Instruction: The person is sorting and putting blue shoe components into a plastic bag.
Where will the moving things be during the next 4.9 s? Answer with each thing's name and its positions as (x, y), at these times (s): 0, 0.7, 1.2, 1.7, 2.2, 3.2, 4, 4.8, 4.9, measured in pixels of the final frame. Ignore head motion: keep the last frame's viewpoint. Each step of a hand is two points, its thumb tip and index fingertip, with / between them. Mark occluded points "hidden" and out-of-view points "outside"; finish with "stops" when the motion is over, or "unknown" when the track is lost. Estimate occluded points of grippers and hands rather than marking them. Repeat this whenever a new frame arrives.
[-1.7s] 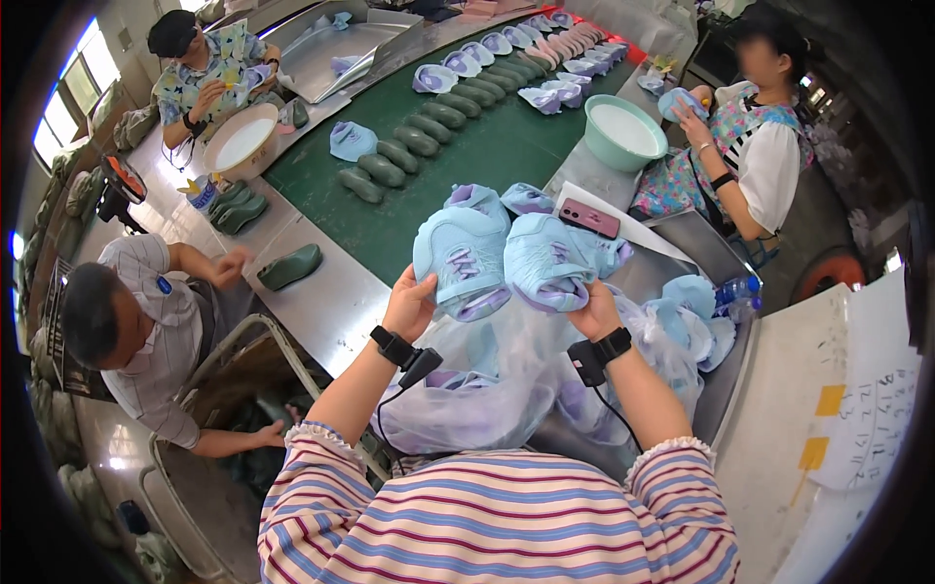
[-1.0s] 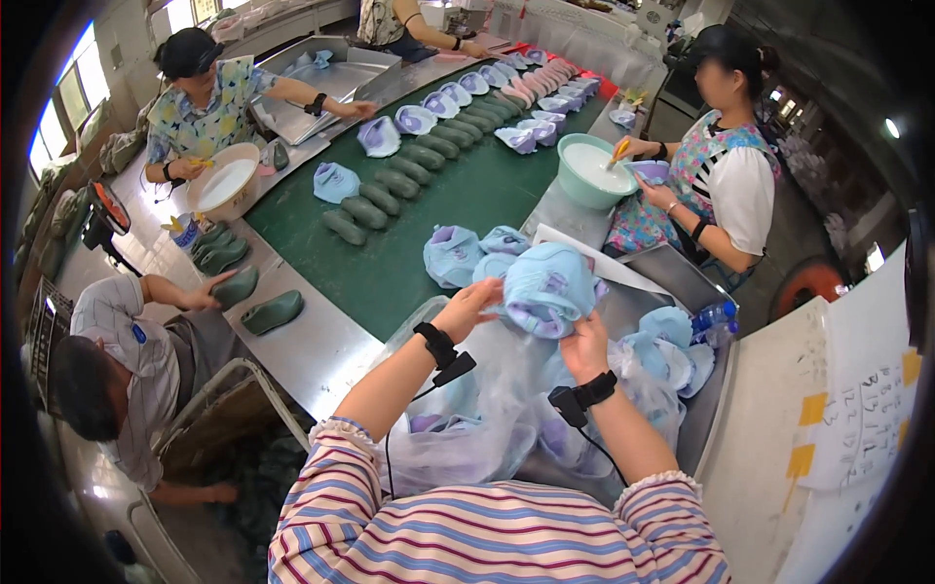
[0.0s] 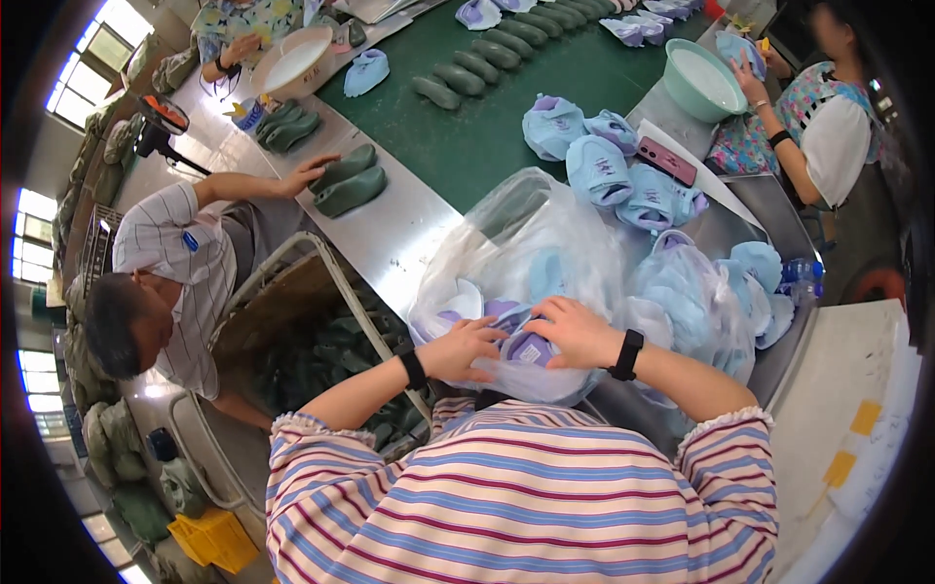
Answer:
light blue shoe upper: (456, 310) (462, 316) (457, 289) (501, 225) (445, 191) (374, 31) (394, 52) hidden hidden
light blue shoe upper: hidden hidden hidden (544, 302) (584, 340) (340, 48) (356, 80) stops
light blue shoe upper: hidden hidden hidden hidden (521, 258) (521, 258) (503, 218) (495, 238) (485, 227)
light blue shoe upper: hidden hidden hidden hidden hidden (555, 306) (576, 295) (560, 301) (562, 304)
left hand: (496, 374)/(501, 348) (497, 355)/(481, 310) (463, 338)/(453, 307) (489, 307)/(487, 259) (378, 202)/(381, 202) (389, 74)/(377, 54) (488, 233)/(485, 233) (486, 229)/(465, 191) (486, 258)/(502, 242)
right hand: (553, 363)/(533, 330) (558, 328)/(541, 321) (590, 298)/(586, 291) (546, 290)/(561, 222) (598, 329)/(603, 258) (582, 293)/(577, 262) (578, 345)/(565, 306) (573, 297)/(564, 268) (595, 308)/(575, 297)

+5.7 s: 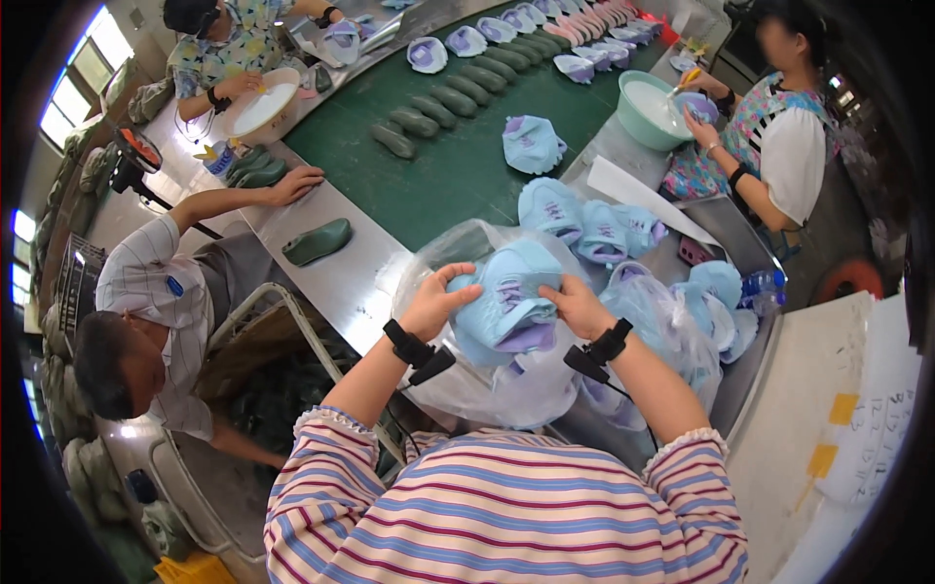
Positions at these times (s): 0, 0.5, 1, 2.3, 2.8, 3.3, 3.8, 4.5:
translucent plastic bag: (482, 343) (482, 343) (482, 343) (482, 343) (482, 343) (482, 343) (482, 343) (502, 329)
light blue shoe upper: (479, 324) (363, 172) (373, 105) stops
light blue shoe upper: (519, 289) (333, 151) (333, 109) stops
light blue shoe upper: hidden (531, 335) (531, 335) (432, 317) (452, 348) (470, 304) (361, 147) (342, 137)
light blue shoe upper: hidden hidden hidden (513, 379) (517, 316) (566, 255) (531, 306) (550, 294)
left hand: (475, 281)/(480, 271) (348, 144)/(345, 144) (431, 187)/(436, 178) (417, 324)/(415, 301) (442, 348)/(455, 337) (430, 293)/(459, 276) (340, 145)/(336, 140) (527, 326)/(541, 291)
right hand: (539, 284)/(531, 285) (536, 327)/(533, 319) (545, 342)/(544, 333) (513, 354)/(512, 352) (553, 322)/(568, 323) (575, 297)/(597, 288) (542, 347)/(538, 326) (579, 293)/(588, 268)

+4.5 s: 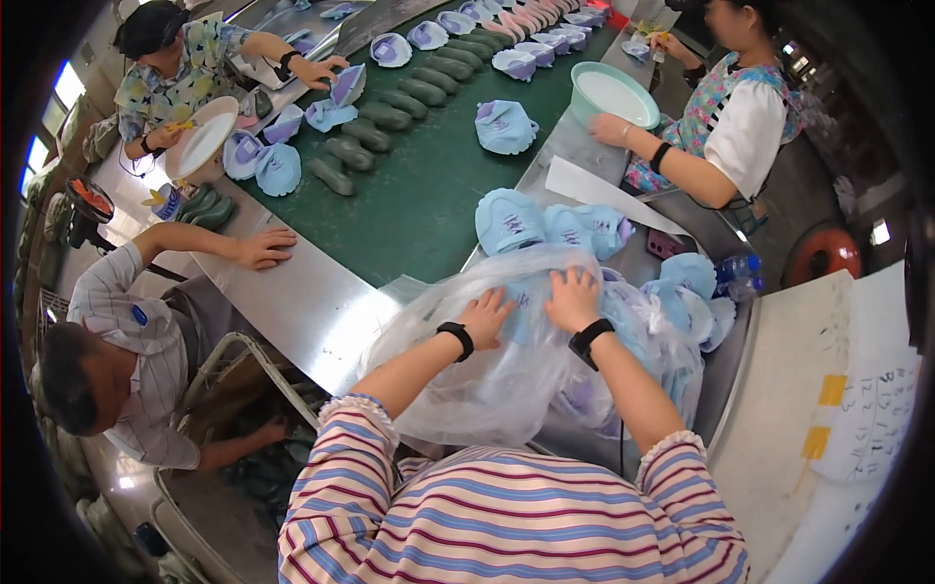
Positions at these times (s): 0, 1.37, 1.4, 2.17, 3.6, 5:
translucent plastic bag: (475, 350) (496, 353) (490, 355) (512, 373) outside (724, 568)
light blue shoe upper: (520, 310) (434, 330) (426, 334) (440, 230) stops
left hand: (500, 342)/(510, 304) (413, 324)/(408, 286) (397, 324)/(397, 284) (437, 311)/(422, 268) outside (686, 565)/(700, 568)
right hand: (549, 303)/(556, 275) (570, 314)/(554, 308) (577, 313)/(560, 307) (626, 399)/(607, 390) outside outside

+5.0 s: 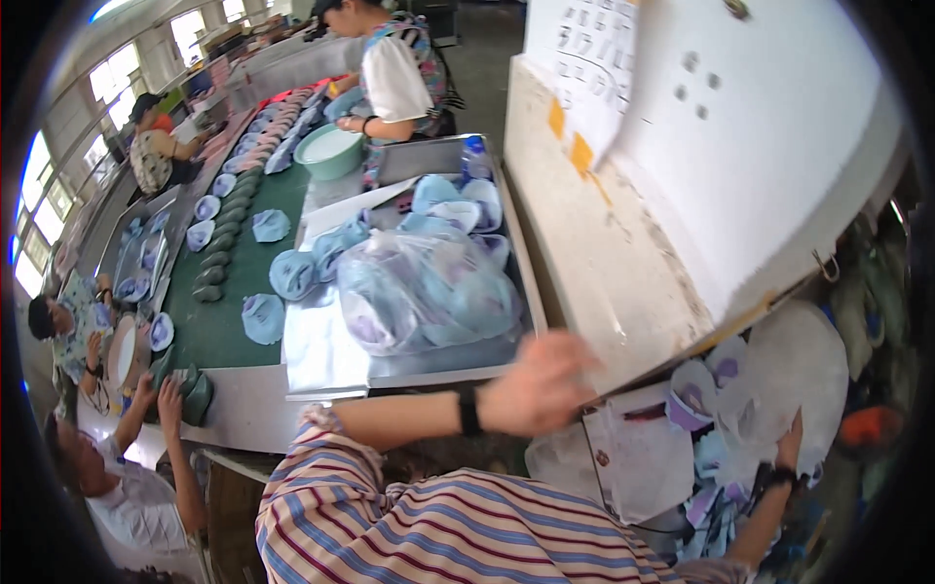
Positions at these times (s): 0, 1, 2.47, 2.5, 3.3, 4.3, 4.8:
translucent plastic bag: (782, 380) (745, 415) hidden hidden hidden hidden hidden
clear plastic bag of shoe uppers: (427, 292) (421, 301) (323, 337) (325, 339) (337, 341) (325, 341) (323, 338)
left hand: (569, 402)/(586, 392) (393, 360)/(391, 337) (298, 339)/(298, 344) (298, 339)/(297, 342) (299, 343)/(307, 347) (297, 342)/(297, 340) (269, 310)/(264, 320)
right hand: (785, 419)/(792, 405) (416, 316)/(420, 294) (311, 318)/(306, 305) (310, 318)/(306, 303) (317, 313)/(313, 303) (309, 313)/(320, 303) (301, 325)/(302, 312)

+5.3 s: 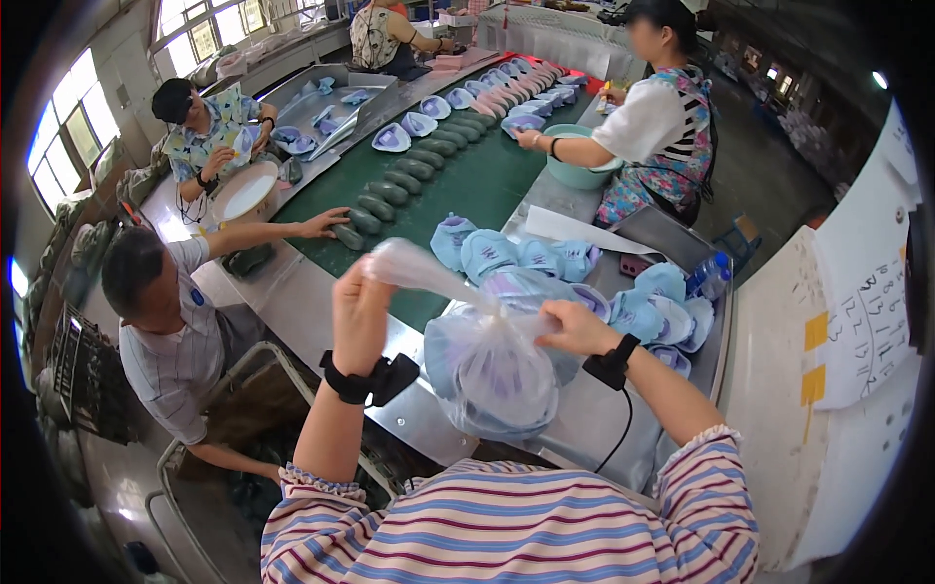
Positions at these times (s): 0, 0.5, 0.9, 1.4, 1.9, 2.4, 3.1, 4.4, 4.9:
clear plastic bag of shoe uppers: (497, 358) (502, 335) (488, 331) (479, 311) (446, 310) (463, 318) (472, 343) (483, 346) (483, 346)
left hand: (381, 264)/(401, 259) (437, 308)/(422, 316) (428, 316)/(422, 293) (342, 302)/(350, 292) (423, 397)/(440, 385) (427, 345)/(424, 344) (405, 426)/(403, 410) (388, 344)/(394, 337) (440, 395)/(458, 357)
right hand: (538, 340)/(551, 327) (600, 252)/(608, 260) (584, 254)/(585, 244) (642, 234)/(647, 246) (568, 194)/(564, 188) (532, 274)/(533, 256) (569, 346)/(562, 346) (670, 328)/(660, 316) unknown

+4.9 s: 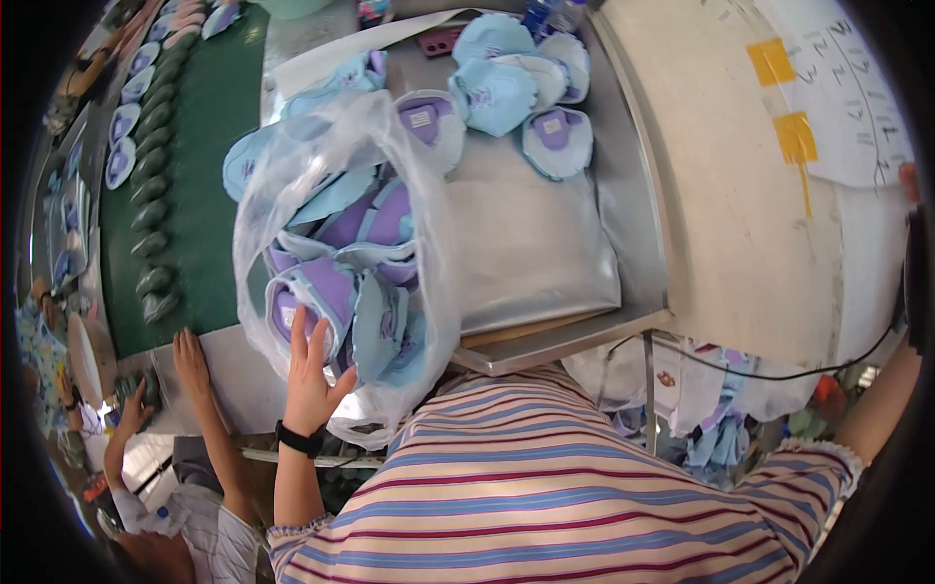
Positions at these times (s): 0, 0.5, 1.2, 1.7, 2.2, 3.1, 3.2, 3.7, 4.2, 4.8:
light blue shoe upper: (310, 307) (310, 307) (297, 317) (261, 326) (279, 304) (229, 352) (221, 350) (166, 327) (207, 317) (174, 299)
light blue shoe upper: hidden hidden (349, 338) (345, 313) (306, 285) (334, 325) (326, 329) (250, 333) (541, 151) (451, 92)
left hand: (351, 373)/(326, 323) (370, 368)/(339, 325) (332, 366)/(296, 340) (281, 347)/(275, 350) (301, 333)/(284, 318) (249, 388)/(231, 365) (242, 392)/(223, 365) (219, 400)/(204, 362) (197, 384)/(189, 334) (172, 373)/(173, 344)

